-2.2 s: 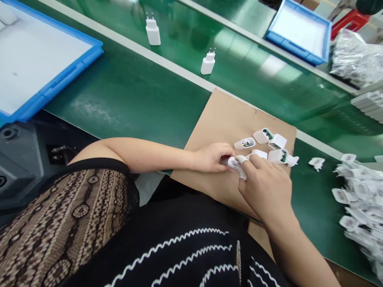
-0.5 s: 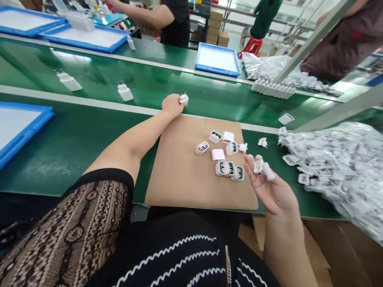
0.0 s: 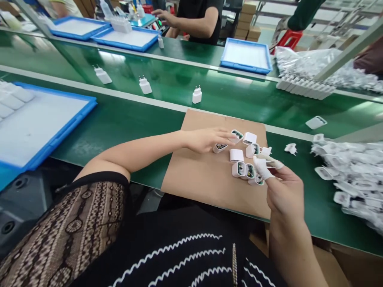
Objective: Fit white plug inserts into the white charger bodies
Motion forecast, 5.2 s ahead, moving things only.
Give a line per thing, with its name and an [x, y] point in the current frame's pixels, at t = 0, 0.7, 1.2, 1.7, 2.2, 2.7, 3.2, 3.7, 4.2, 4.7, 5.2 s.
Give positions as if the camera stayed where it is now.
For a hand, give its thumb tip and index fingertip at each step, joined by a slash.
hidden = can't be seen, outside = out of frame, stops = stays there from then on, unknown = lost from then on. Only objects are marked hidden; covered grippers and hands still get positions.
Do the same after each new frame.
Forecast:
white charger body: [220, 147] [213, 155] [215, 156] [210, 155] [205, 132] [211, 102] [197, 98] stops
white charger body: [316, 122] [316, 122] [316, 122] [316, 122] [316, 122] [316, 122] [277, 107] [255, 141] [211, 159] [202, 157] [204, 156]
white plug insert: [259, 162] [222, 154] [223, 155] [214, 154] [205, 129] [212, 97] [197, 91] stops
white plug insert: [291, 148] [291, 148] [291, 148] [291, 148] [285, 145] [287, 149] [287, 143] [286, 146] [223, 158] [209, 156] [209, 154]
left hand: [214, 146]/[231, 148] [214, 163]/[212, 159] [214, 162]/[211, 158] [212, 161]/[210, 151] [212, 135]/[207, 134] [221, 102]/[214, 93] [258, 115]/[266, 107] [230, 148]/[235, 139] [220, 166]/[218, 158] [219, 165]/[215, 160] [220, 165]/[218, 157]
right hand: [256, 166]/[261, 156] [222, 157]/[213, 151] [221, 156]/[214, 156] [217, 158]/[213, 156] [280, 148]/[279, 138] [284, 152]/[290, 147] [286, 146]/[284, 140] [281, 150]/[281, 141] [234, 161]/[229, 153] [225, 159]/[218, 158] [224, 161]/[217, 161]

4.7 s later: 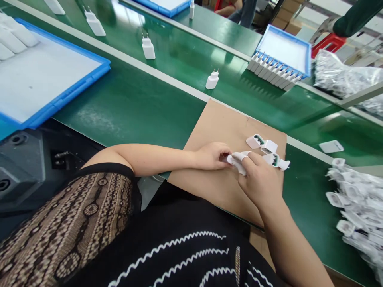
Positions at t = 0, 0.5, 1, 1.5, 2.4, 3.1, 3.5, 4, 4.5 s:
white charger body: [230, 159] [234, 160] [266, 133] [251, 92] [222, 58] stops
white charger body: [256, 142] [256, 142] [256, 142] [256, 142] [240, 146] [237, 150] [237, 152] [234, 110] [228, 90]
white plug insert: [236, 159] [239, 158] [260, 128] [252, 88] [225, 47] stops
white plug insert: [284, 165] [284, 165] [284, 164] [286, 170] [299, 171] [243, 150] [243, 150] [237, 107] [230, 85]
left hand: [233, 168]/[230, 162] [234, 168]/[233, 159] [243, 137]/[238, 133] [239, 98]/[239, 90] [242, 155]/[247, 144] [240, 158]/[239, 153] [239, 157]/[242, 147] [240, 116]/[238, 112] [240, 91]/[241, 75]
right hand: [244, 164]/[236, 161] [241, 166]/[233, 164] [282, 166]/[278, 155] [285, 169]/[276, 162] [295, 173]/[301, 167] [251, 155]/[243, 147] [251, 157]/[244, 156] [312, 168]/[326, 170] [308, 171]/[328, 185]

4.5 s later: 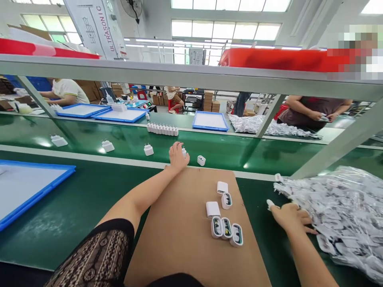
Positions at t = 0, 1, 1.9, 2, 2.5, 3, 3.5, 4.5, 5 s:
white charger body: [183, 152] [85, 152] stops
white charger body: [201, 160] [197, 168] [191, 197] [191, 198] [193, 198] [193, 202] [196, 201] [198, 201] [201, 201]
white plug insert: [183, 149] [82, 149] stops
white plug insert: hidden hidden [263, 199] [260, 196] [216, 187] [215, 192] [209, 196] [201, 196] [202, 197]
left hand: [186, 154]/[183, 145] [195, 171]/[198, 164] [195, 204]/[194, 196] [196, 206]/[194, 194] [193, 210]/[196, 190] [197, 212]/[199, 194] [199, 208]/[198, 199] [199, 209]/[197, 203] [200, 209]/[200, 196]
right hand: [266, 195]/[291, 200] [288, 204]/[309, 206] [266, 202]/[267, 194] [262, 198]/[260, 190] [210, 195]/[209, 179] [210, 196]/[210, 189] [203, 198]/[204, 190] [203, 198]/[196, 194] [206, 203]/[202, 206]

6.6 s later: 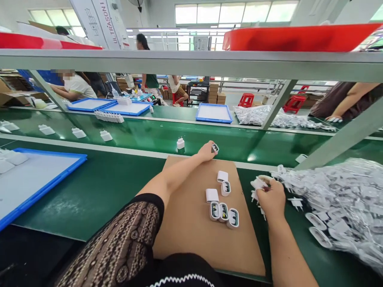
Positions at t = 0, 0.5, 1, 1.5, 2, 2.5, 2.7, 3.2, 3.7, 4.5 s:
white charger body: [214, 148] [188, 194] [172, 198] [170, 197] [166, 195] [163, 195] [164, 195] [164, 194] [171, 194] [180, 148]
white plug insert: [259, 184] [229, 190] [202, 197] [190, 189] [179, 195] [171, 194] [171, 194] [167, 193] [174, 192] [180, 145]
left hand: [216, 154]/[216, 146] [193, 202]/[196, 190] [194, 204]/[198, 191] [195, 211]/[198, 189] [194, 208]/[194, 193] [193, 202]/[191, 197] [194, 202]/[192, 197] [194, 202]/[191, 197] [195, 201]/[195, 187] [193, 147]/[191, 148]
right hand: [258, 186]/[259, 178] [228, 195]/[232, 183] [217, 205]/[207, 189] [206, 195]/[204, 183] [202, 199]/[195, 186] [200, 195]/[191, 189] [201, 195]/[192, 188] [198, 193]/[192, 190] [201, 197]/[197, 200] unknown

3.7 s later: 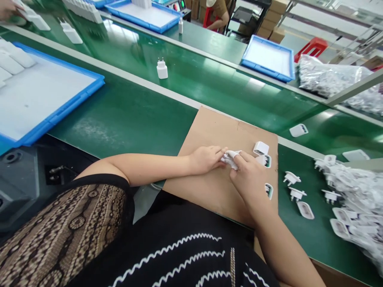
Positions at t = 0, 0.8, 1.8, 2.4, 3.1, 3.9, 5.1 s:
white charger body: [226, 158] [236, 98] [161, 65] stops
white charger body: [299, 130] [299, 130] [282, 119] [237, 154] [224, 162] stops
white plug insert: [230, 156] [238, 93] [160, 57] stops
white plug insert: [291, 178] hidden [283, 165] [275, 161] [230, 161] stops
left hand: [226, 165]/[228, 151] [235, 102]/[231, 102] [270, 125]/[274, 117] [236, 163]/[234, 150] [228, 171]/[227, 164] [229, 171]/[224, 165] [229, 170]/[233, 155]

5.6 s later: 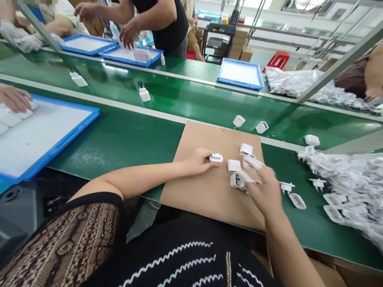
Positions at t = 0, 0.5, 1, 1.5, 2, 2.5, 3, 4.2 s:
white charger body: [216, 159] [208, 109] [197, 106] [185, 103] stops
white charger body: [239, 121] [239, 121] [229, 137] [218, 155] [217, 164] [215, 163] [218, 163] [216, 114]
white charger body: [262, 128] [262, 128] [262, 128] [262, 128] [262, 128] [262, 128] [262, 128] [205, 110]
white plug insert: [217, 155] [210, 105] [198, 102] [186, 98] stops
white plug insert: [287, 187] [281, 172] [282, 167] [279, 172] [246, 164] [221, 164] [222, 162] [218, 109]
white plug insert: hidden hidden hidden hidden [315, 184] [315, 184] [315, 184] [275, 162]
left hand: [219, 163]/[215, 160] [229, 109]/[219, 108] unknown
right hand: [245, 174]/[245, 159] [275, 174]/[275, 165] [273, 168]/[286, 160] [279, 180]/[276, 171] [248, 175]/[246, 160] [228, 167]/[223, 163] [225, 169]/[222, 169] [271, 160]/[273, 154]

